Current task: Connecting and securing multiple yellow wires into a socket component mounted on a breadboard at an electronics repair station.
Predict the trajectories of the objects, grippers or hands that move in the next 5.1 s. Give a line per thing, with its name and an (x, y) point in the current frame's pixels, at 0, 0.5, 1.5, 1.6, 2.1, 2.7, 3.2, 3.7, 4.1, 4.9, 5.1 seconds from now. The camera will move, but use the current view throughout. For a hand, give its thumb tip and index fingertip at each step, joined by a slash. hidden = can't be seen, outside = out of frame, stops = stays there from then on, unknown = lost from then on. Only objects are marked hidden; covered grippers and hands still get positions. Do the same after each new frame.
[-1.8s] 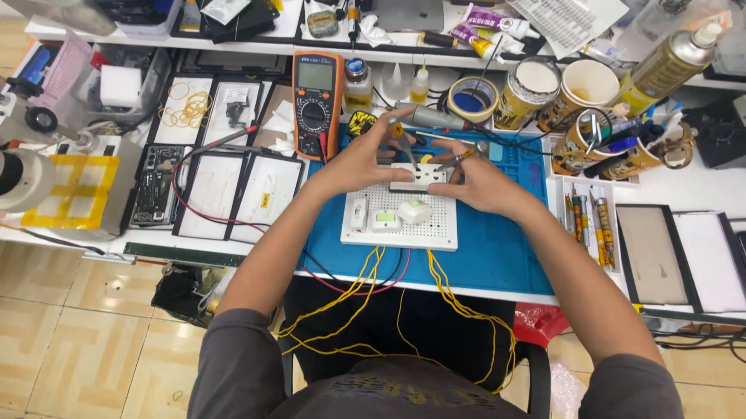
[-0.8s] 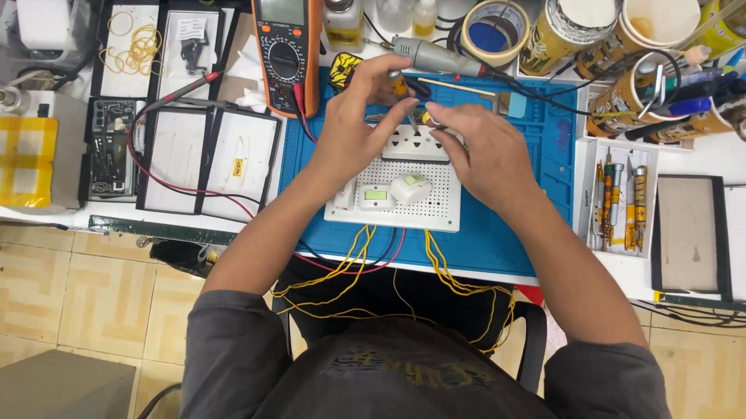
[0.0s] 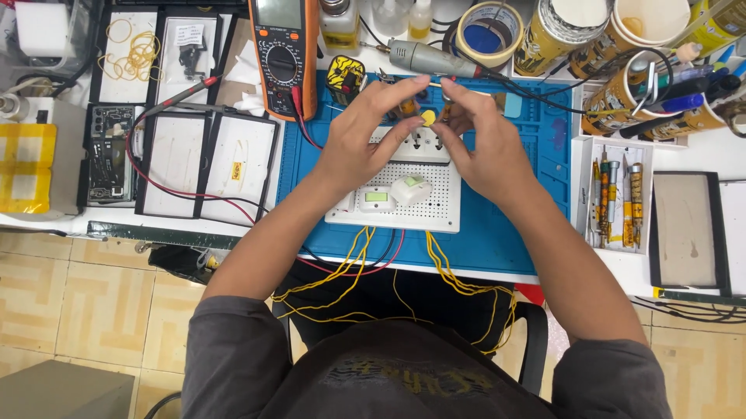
yellow and grey screwdriver: (409, 108) (407, 97) (414, 111) (418, 110) (417, 108) (409, 99) (394, 95) (392, 106) (404, 117) (389, 89) (389, 93)
slim orange and dark screwdriver: (445, 113) (448, 116) (461, 98) (464, 95) (449, 108) (443, 114) (448, 113) (427, 124) (427, 119) stops
left hand: (420, 120)/(420, 84) (421, 112)/(424, 55) (426, 121)/(425, 85) (427, 122)/(432, 84) (425, 122)/(433, 77) (422, 115)/(423, 66) (413, 105)/(406, 60) (403, 97)/(407, 65) (415, 113)/(433, 77) (407, 101)/(409, 61) (409, 104)/(411, 63)
right hand: (437, 130)/(447, 84) (444, 125)/(450, 93) (449, 114)/(474, 60) (453, 112)/(479, 55) (445, 121)/(455, 72) (442, 129)/(443, 84) (436, 127)/(467, 87) (421, 141)/(421, 101) (428, 132)/(433, 89) (432, 128)/(434, 85) (432, 131)/(436, 82)

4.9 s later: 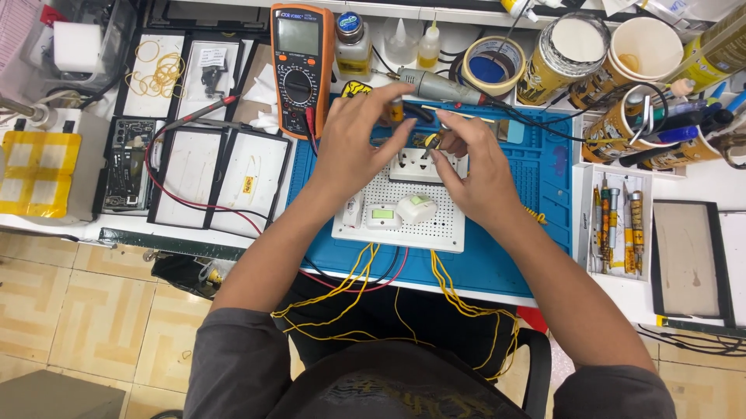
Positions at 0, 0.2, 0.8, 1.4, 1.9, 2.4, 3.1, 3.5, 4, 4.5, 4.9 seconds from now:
yellow and grey screwdriver: (397, 114) (397, 118) (397, 117) (393, 128) (401, 127) (392, 114) (399, 125) (394, 124) (405, 135) (403, 131) (405, 142)
slim orange and dark screwdriver: (436, 141) (434, 140) (435, 145) (446, 145) (445, 145) (423, 156) (456, 138) (436, 139) (429, 144) (431, 146) (467, 135)
left hand: (414, 126)/(417, 89) (415, 128)/(419, 91) (412, 127)/(415, 87) (410, 129)/(411, 97) (420, 132)/(419, 101) (405, 114)/(406, 81) (416, 129)/(418, 94) (410, 125)/(411, 92) (419, 139)/(427, 108) (418, 136)/(425, 103) (422, 142)/(429, 114)
right hand: (437, 152)/(440, 112) (437, 154)/(442, 109) (438, 156)/(438, 120) (436, 157)/(456, 115) (434, 161)/(459, 120) (424, 167)/(421, 134) (451, 147)/(478, 115) (436, 152)/(447, 114) (427, 159)/(432, 117) (433, 157)/(439, 116) (466, 137)/(490, 99)

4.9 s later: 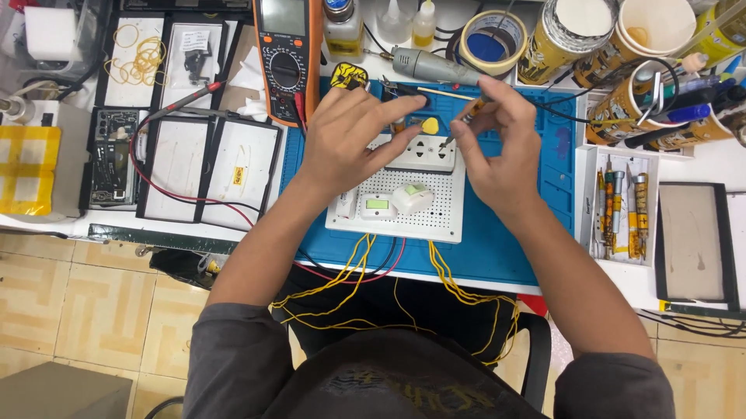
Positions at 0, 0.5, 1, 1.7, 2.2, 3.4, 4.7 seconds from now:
yellow and grey screwdriver: (399, 128) (401, 131) (416, 133) (417, 129) (403, 113) (432, 124) (417, 100)
slim orange and dark screwdriver: (465, 119) (440, 131) (454, 119) (464, 108) (471, 106) (446, 118) (446, 121)
left hand: (417, 128)/(424, 98) (418, 136)/(423, 102) (430, 147)/(440, 106) (429, 140)/(440, 101) (417, 118)/(412, 77) (433, 143)/(453, 99) (417, 122)/(425, 67)
right hand: (464, 121)/(490, 79) (435, 140)/(434, 102) (447, 127)/(459, 86) (450, 118)/(472, 76) (461, 117)/(491, 82) (442, 132)/(446, 84) (444, 131)/(446, 89)

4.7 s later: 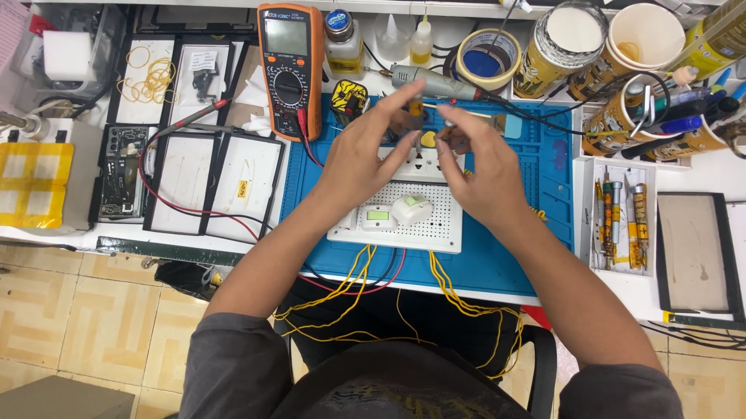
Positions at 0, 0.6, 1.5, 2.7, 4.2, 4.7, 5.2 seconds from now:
yellow and grey screwdriver: (415, 114) (430, 139) (401, 120) (392, 130) (394, 111) (409, 137) (396, 117)
slim orange and dark screwdriver: (444, 134) (455, 121) (431, 135) (438, 144) (409, 158) (449, 136) (440, 137)
left hand: (416, 135)/(422, 83) (429, 150)/(444, 119) (412, 131)/(413, 101) (404, 130)/(409, 114) (400, 118)/(400, 83) (419, 144)/(422, 123) (404, 123)/(403, 95)
right hand: (442, 143)/(443, 103) (445, 137)/(457, 91) (425, 154)/(435, 113) (429, 155)/(447, 113) (417, 165)/(408, 150) (437, 146)/(466, 106) (426, 150)/(450, 101)

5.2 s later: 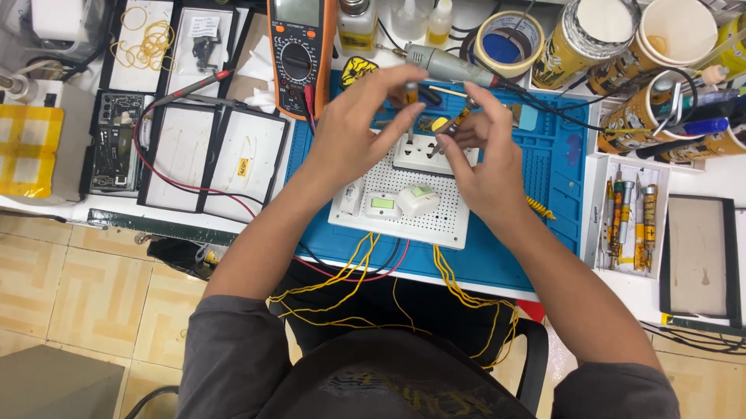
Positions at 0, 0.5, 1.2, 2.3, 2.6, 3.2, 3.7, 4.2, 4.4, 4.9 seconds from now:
yellow and grey screwdriver: (411, 100) (407, 91) (406, 93) (407, 102) (415, 103) (421, 90) (436, 125) (438, 126) (429, 108) (425, 105)
slim orange and dark screwdriver: (455, 125) (424, 144) (431, 142) (486, 114) (472, 123) (437, 142) (471, 134) (474, 134) (467, 137) (468, 126)
left hand: (419, 108)/(421, 77) (413, 100)/(412, 55) (416, 100)/(416, 64) (416, 104)/(407, 68) (424, 115)/(417, 79) (424, 115)/(424, 58) (436, 137)/(449, 102) (435, 138)/(448, 107) (431, 122)/(435, 80) (427, 120)/(431, 70)
right hand: (438, 138)/(468, 87) (430, 156)/(424, 130) (429, 156)/(434, 127) (473, 119)/(505, 75) (460, 132)/(479, 89) (443, 155)/(432, 125) (472, 142)/(480, 118) (468, 141)/(485, 111) (461, 150)/(473, 112) (467, 146)/(474, 100)

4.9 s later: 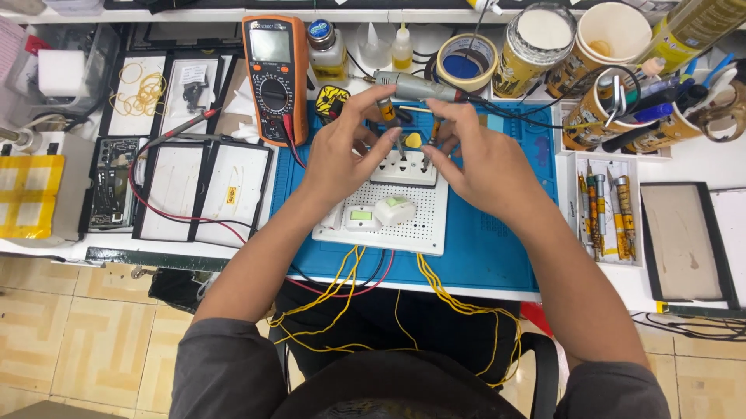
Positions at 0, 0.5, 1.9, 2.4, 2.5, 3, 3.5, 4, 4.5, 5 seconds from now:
yellow and grey screwdriver: (390, 118) (390, 107) (402, 139) (404, 128) (406, 132) (396, 148) (403, 127) (398, 123) (392, 115) (391, 112)
slim orange and dark screwdriver: (434, 134) (425, 136) (427, 143) (433, 134) (430, 137) (434, 136) (434, 134) (428, 140) (423, 146) (420, 150)
left hand: (395, 132)/(390, 86) (402, 112)/(391, 80) (408, 149)/(419, 111) (405, 146)/(412, 103) (409, 147)/(417, 105) (409, 154)/(420, 120) (407, 148)/(411, 105) (406, 148)/(404, 99) (403, 139)/(393, 86) (397, 132)/(387, 78)
right hand: (436, 153)/(435, 110) (425, 152)/(422, 105) (426, 160)/(423, 114) (431, 153)/(437, 99) (430, 155)/(433, 103) (432, 148)/(435, 98) (430, 150)/(434, 101) (424, 157)/(423, 110) (421, 162)/(414, 121) (421, 169)/(413, 124)

